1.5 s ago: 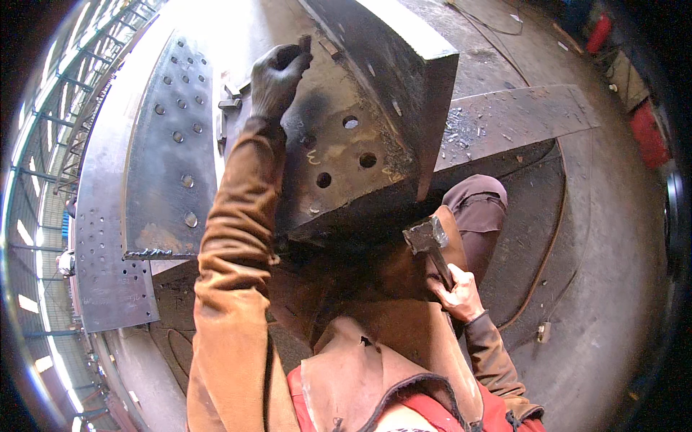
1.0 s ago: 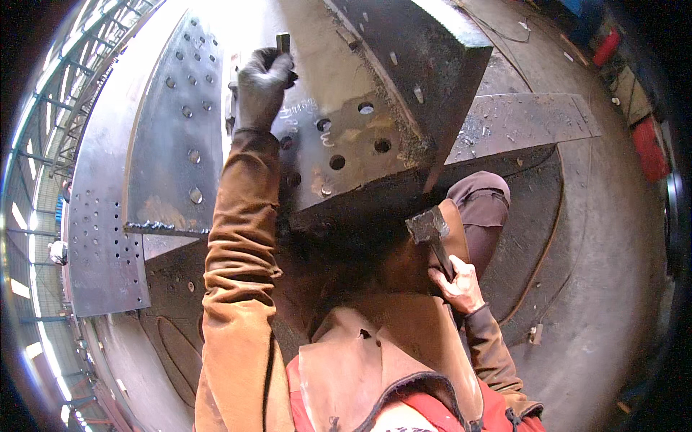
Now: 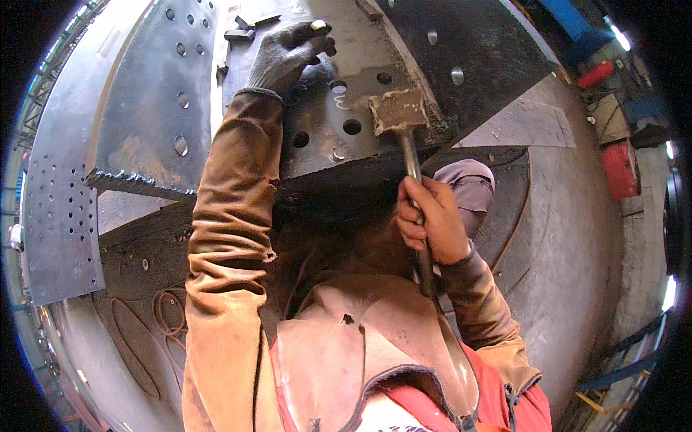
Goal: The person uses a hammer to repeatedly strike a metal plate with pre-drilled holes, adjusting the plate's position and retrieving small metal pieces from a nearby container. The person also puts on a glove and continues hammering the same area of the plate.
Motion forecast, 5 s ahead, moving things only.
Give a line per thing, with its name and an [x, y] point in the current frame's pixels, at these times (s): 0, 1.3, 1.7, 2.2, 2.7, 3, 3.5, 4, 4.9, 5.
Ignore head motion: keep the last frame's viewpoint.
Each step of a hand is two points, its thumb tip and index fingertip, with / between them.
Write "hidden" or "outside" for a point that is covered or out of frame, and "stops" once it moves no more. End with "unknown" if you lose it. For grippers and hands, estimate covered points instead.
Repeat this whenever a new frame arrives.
short-handled sledge hammer: [405, 138] [399, 69] [349, 41] [376, 33] [410, 25] [406, 42] [372, 34] [385, 40] [409, 51] [408, 52]
small steel stamp punch: [319, 30] [326, 38] [330, 39] [333, 40] [327, 35] [328, 38] [331, 36] [343, 35] [326, 37] [328, 38]
left hand: [327, 39]/[329, 31] [330, 52]/[329, 43] [334, 52]/[337, 45] [335, 52]/[336, 42] [332, 47]/[331, 35] [331, 46]/[334, 41] [336, 48]/[342, 47] [348, 43]/[349, 43] [329, 49]/[331, 40] [332, 50]/[334, 44]
right hand: [408, 179]/[405, 197] [394, 127]/[398, 145] [354, 73]/[373, 94] [370, 14]/[397, 30] [400, 56]/[412, 99] [401, 75]/[402, 106] [370, 63]/[383, 83] outside [405, 89]/[411, 110] [403, 90]/[409, 111]

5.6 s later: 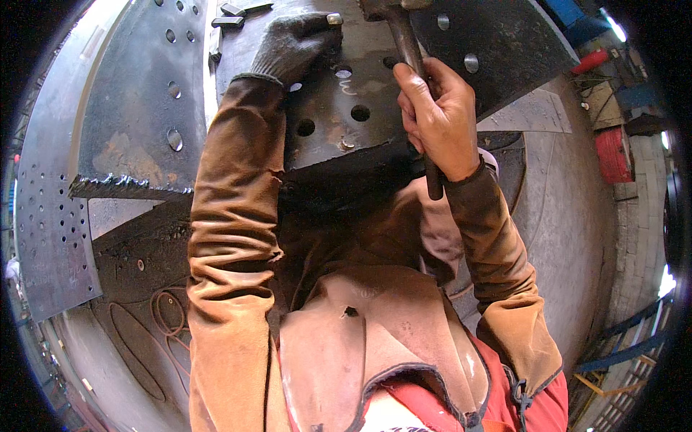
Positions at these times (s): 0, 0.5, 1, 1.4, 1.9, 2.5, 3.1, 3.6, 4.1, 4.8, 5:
short-handled sledge hammer: [401, 32] [396, 31] [388, 31] [388, 34] [390, 35] [457, 47] [429, 8] [414, 37] [382, 27] [415, 13] [425, 9]
small steel stamp punch: [334, 24] [336, 24] [335, 24] [335, 23] [333, 24] [337, 24] [316, 14] [328, 23] [331, 22] [337, 17] [321, 7]
right hand: [397, 69]/[400, 84] [393, 71]/[397, 82] [386, 72]/[388, 80] [386, 70]/[394, 85] [388, 71]/[394, 85] outside [418, 58]/[424, 77] [410, 78]/[414, 90] [384, 62]/[393, 73] outside/[416, 24] [420, 41]/[431, 76]

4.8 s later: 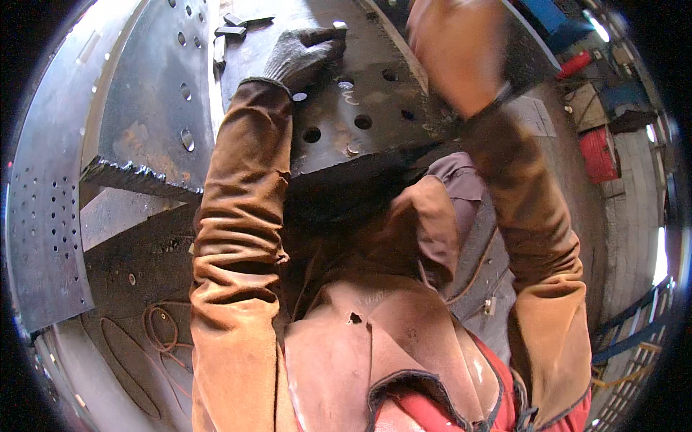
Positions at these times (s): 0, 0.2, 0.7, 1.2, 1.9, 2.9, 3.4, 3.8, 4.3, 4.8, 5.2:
short-handled sledge hammer: [418, 29] [428, 26] [440, 63] [421, 64] [416, 63] [454, 104] [471, 125] [424, 209] [416, 207] stops
small steel stamp punch: [339, 30] [325, 20] [329, 32] [335, 31] [335, 31] [341, 31] [315, 28] [311, 9] stops
small steel stamp punch: hidden hidden hidden hidden hidden hidden hidden hidden hidden [287, 12] [327, 31]
left hand: [341, 40]/[341, 43] [333, 37]/[332, 31] [332, 34]/[331, 29] [336, 39]/[335, 45] [338, 38]/[335, 43] [343, 37]/[340, 40] [324, 29]/[320, 31] [241, 14]/[230, 14] [251, 21]/[245, 11] [285, 14]/[290, 17] [334, 39]/[330, 35]
right hand: [406, 12]/[417, 39] [423, 55]/[431, 87] [434, 98]/[429, 116] [420, 101]/[419, 125] [414, 99]/[416, 125] outside [453, 156]/[459, 179] [424, 237]/[427, 235] [416, 236]/[423, 233] stops

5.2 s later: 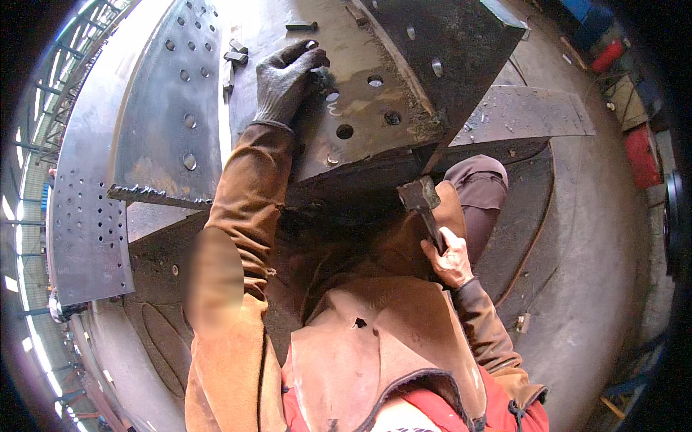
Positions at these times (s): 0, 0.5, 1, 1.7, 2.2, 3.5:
short-handled sledge hammer: [426, 214] [429, 128] [352, 43] [395, 22] [461, 192] [472, 233]
small steel stamp punch: [313, 48] [319, 51] [325, 52] [338, 51] [287, 45] [235, 75]
left hand: [319, 55]/[318, 50] [323, 55]/[325, 51] [329, 59]/[329, 51] [340, 60]/[339, 55] [299, 44]/[304, 46] [248, 73]/[248, 82]
right hand: [424, 241]/[434, 240] [411, 168]/[418, 171] [355, 79]/[374, 93] outside [437, 210]/[448, 210] [489, 261]/[497, 259]

